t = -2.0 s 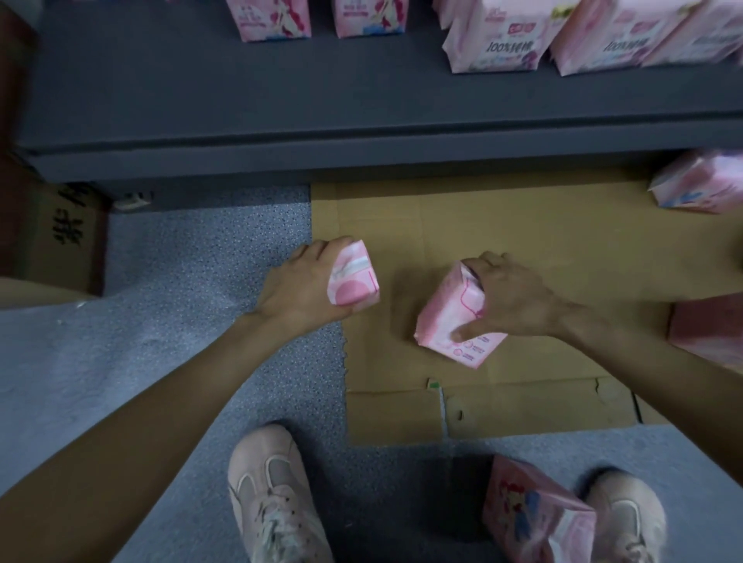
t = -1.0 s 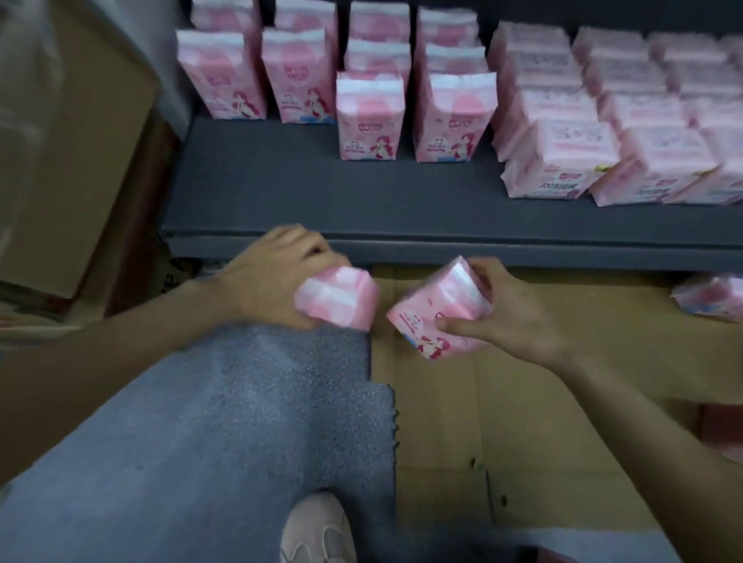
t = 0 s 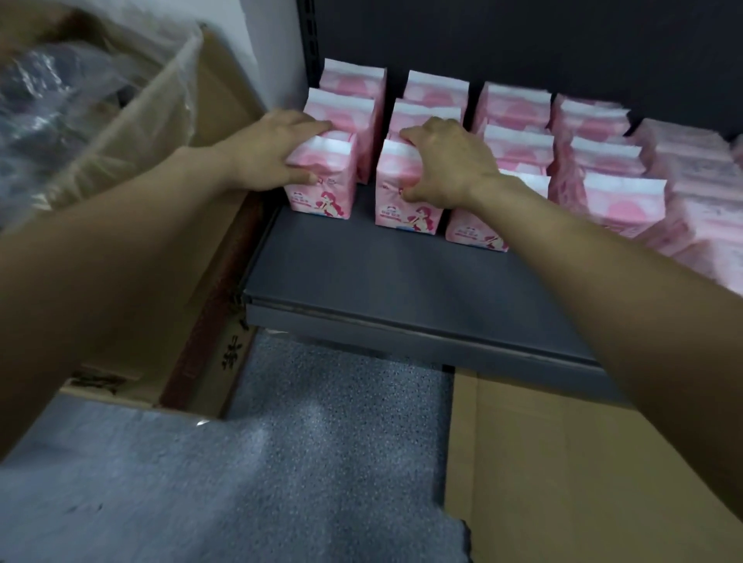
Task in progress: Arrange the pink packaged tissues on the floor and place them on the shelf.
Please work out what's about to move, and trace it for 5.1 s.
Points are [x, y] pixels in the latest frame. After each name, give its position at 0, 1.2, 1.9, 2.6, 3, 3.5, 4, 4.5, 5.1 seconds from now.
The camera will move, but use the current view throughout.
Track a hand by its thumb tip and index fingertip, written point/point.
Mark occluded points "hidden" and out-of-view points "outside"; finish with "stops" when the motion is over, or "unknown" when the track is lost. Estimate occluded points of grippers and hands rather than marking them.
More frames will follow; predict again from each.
pink tissue pack with white top: [323, 174] hidden hidden hidden hidden [320, 152] stops
pink tissue pack with white top: [406, 188] hidden hidden hidden hidden [419, 175] stops
pink tissue pack with white top: outside outside outside outside [674, 515] [595, 464] [307, 211] [290, 223] [310, 219]
pink tissue pack with white top: outside outside outside outside outside outside [457, 273] [399, 266] [398, 243]
left hand: [313, 179]/[325, 123] outside outside outside outside/[684, 542] [613, 484]/[553, 388] [312, 214]/[277, 168] [289, 237]/[245, 166] [283, 239]/[291, 168]
right hand: [405, 189]/[403, 125] outside outside outside outside outside [520, 287]/[469, 249] [476, 245]/[387, 250] [432, 237]/[389, 200]

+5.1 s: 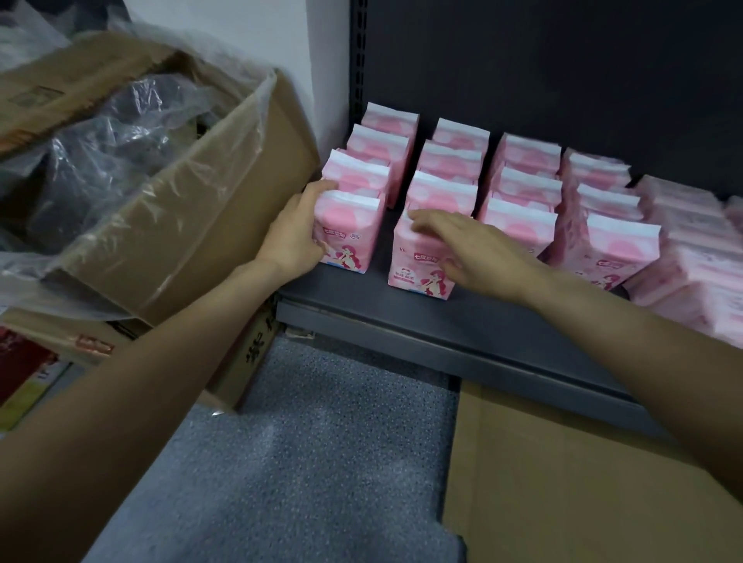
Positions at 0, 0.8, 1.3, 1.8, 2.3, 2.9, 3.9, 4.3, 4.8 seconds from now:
left hand: [318, 247]/[333, 187] outside outside outside outside outside outside outside outside
right hand: [450, 256]/[416, 221] outside outside outside outside outside outside outside outside

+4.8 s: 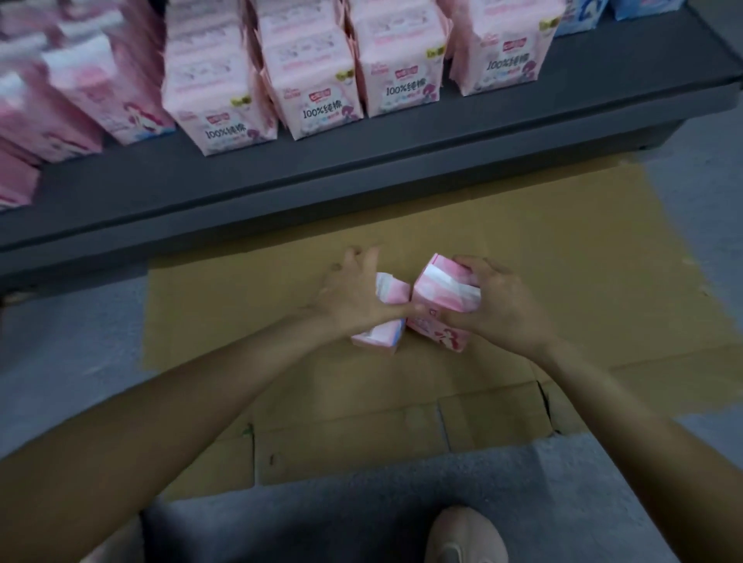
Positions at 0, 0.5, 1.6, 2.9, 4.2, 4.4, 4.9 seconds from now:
pink tissue pack with white top: [384, 311] [302, 333] [27, 150] [28, 149] [19, 147] [24, 153] outside
pink tissue pack with white top: [445, 302] [426, 291] [103, 135] [93, 136] [108, 134] [101, 142] [75, 150]
pink tissue pack with white top: outside outside outside outside [11, 88] [22, 91] [0, 102]
pink tissue pack with white top: [110, 87] [110, 87] [110, 87] [110, 87] [86, 67] [79, 73] [44, 79]
left hand: [422, 305]/[383, 244] [320, 331]/[321, 297] [36, 179]/outside [32, 164]/outside [46, 177]/outside [45, 176]/outside outside
right hand: [433, 313]/[451, 254] [414, 309]/[432, 242] [99, 147]/[63, 86] [81, 140]/[54, 71] [35, 74]/[70, 28] [31, 89]/[71, 44] [11, 96]/[34, 51]

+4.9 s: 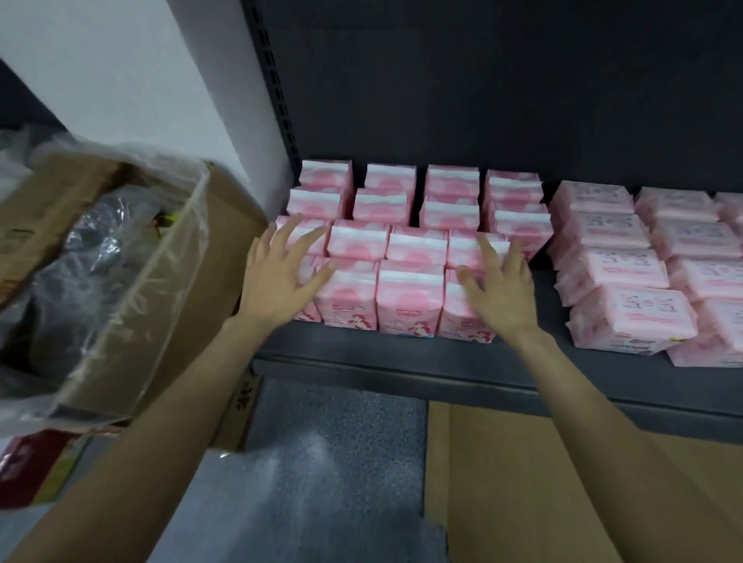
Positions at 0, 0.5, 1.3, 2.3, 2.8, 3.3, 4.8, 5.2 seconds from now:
pink tissue pack with white top: [300, 290] [304, 290] [280, 286] [289, 282] [289, 282] [289, 282] [296, 287] [283, 286]
pink tissue pack with white top: [467, 308] [471, 309] [470, 308] [486, 303] [486, 303] [478, 306] stops
pink tissue pack with white top: [519, 225] [519, 225] [519, 225] [482, 218] [473, 219] stops
pink tissue pack with white top: [513, 189] [513, 189] [513, 189] [486, 184] [473, 185] stops
pink tissue pack with white top: [449, 216] [449, 216] [449, 216] [429, 212] [417, 213] stops
pink tissue pack with white top: [452, 182] [452, 182] [452, 182] [435, 179] [422, 180] stops
left hand: [333, 260]/[321, 225] [343, 269]/[316, 231] [391, 303]/[375, 248] [437, 266]/[425, 224] [439, 267]/[429, 227] [408, 317]/[395, 245] [320, 314]/[321, 254] [402, 302]/[409, 279]
right hand: [462, 265]/[486, 232] [458, 266]/[477, 237] [430, 293]/[439, 252] [479, 206]/[493, 182] [464, 209]/[475, 182] [455, 334]/[472, 255] [400, 318]/[417, 255] [442, 319]/[435, 275]

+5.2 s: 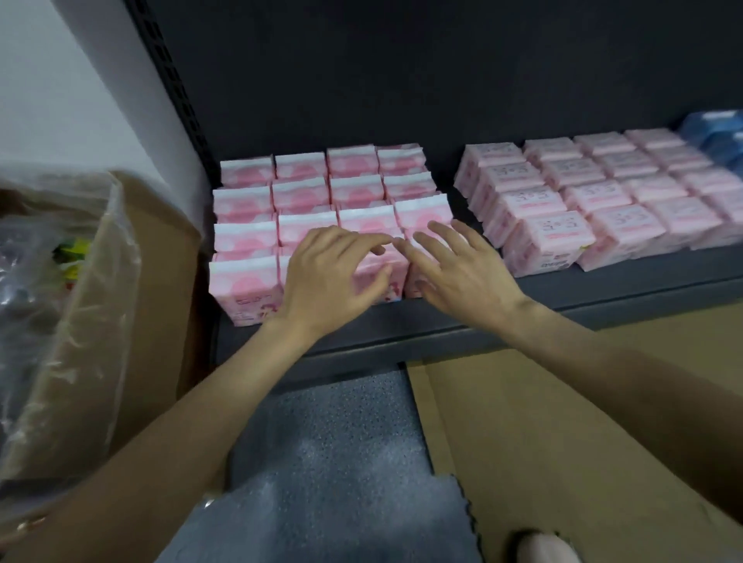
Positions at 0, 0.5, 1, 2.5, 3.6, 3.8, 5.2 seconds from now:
pale pink cotton tissue pack: [621, 234] [621, 234] [620, 238] [632, 234] [643, 228] stops
pale pink cotton tissue pack: [685, 223] [685, 223] [685, 223] [670, 232] [672, 231] [672, 231] [638, 246]
pale pink cotton tissue pack: [655, 188] [655, 188] [655, 188] [650, 196] [656, 193] [656, 193] [642, 197]
pale pink cotton tissue pack: [628, 164] [628, 164] [628, 164] [628, 164] [608, 174] [608, 174] [617, 170]
left hand: [388, 259]/[387, 238] [569, 271]/[539, 194] [570, 261]/[542, 193] [681, 239]/[635, 183] [655, 212]/[626, 177] [652, 212]/[622, 178] [719, 234]/[693, 182]
right hand: [419, 274]/[404, 234] [601, 275]/[604, 228] [615, 261]/[609, 190] [671, 182]/[651, 172] [606, 162]/[593, 154] [605, 159]/[591, 149] [719, 160]/[712, 151]

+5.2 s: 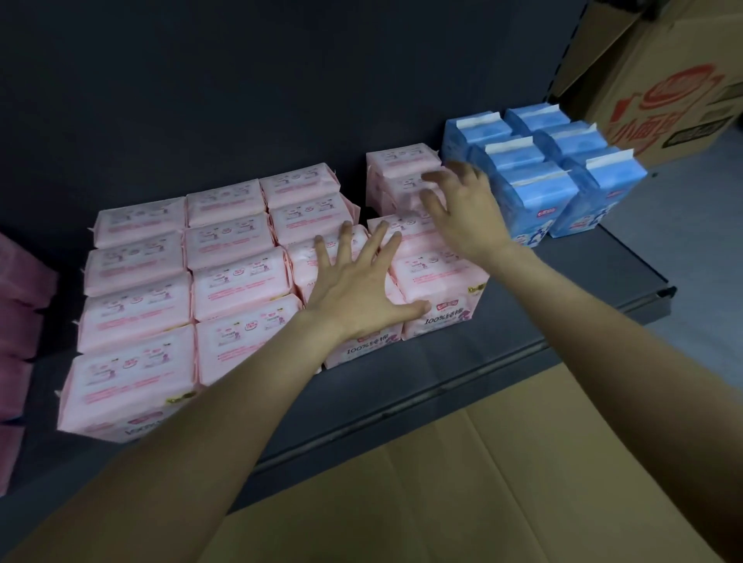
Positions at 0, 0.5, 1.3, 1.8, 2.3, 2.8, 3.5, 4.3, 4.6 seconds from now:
pale pink cotton tissue pack: [128, 387] [128, 387] [128, 387] [128, 387] [140, 389] [143, 392] [127, 380] [119, 390] [119, 390]
pale pink cotton tissue pack: [250, 339] [250, 339] [257, 351] [260, 344] [258, 352] [258, 352] [250, 342] [238, 355] [238, 355]
pale pink cotton tissue pack: [441, 288] [441, 288] [450, 305] [433, 300] [423, 306] [424, 311] [429, 273] [430, 296] hidden
pale pink cotton tissue pack: [412, 193] [400, 197] [382, 198] stops
pale pink cotton tissue pack: [403, 163] [387, 165] [363, 168] stops
left hand: [430, 301]/[400, 225] [427, 300]/[395, 219] [331, 379]/[302, 278] [319, 362]/[293, 272] [240, 394]/[203, 297] [236, 382]/[217, 295] [279, 367]/[243, 287] [292, 355]/[255, 275] [563, 216]/[527, 146]
right hand: [428, 188]/[428, 172] [391, 187]/[389, 165] [384, 327]/[400, 256] [375, 329]/[388, 250] [373, 268]/[407, 224] [354, 299]/[367, 258] [363, 287]/[366, 254] [503, 297]/[489, 279] [682, 216]/[664, 194]

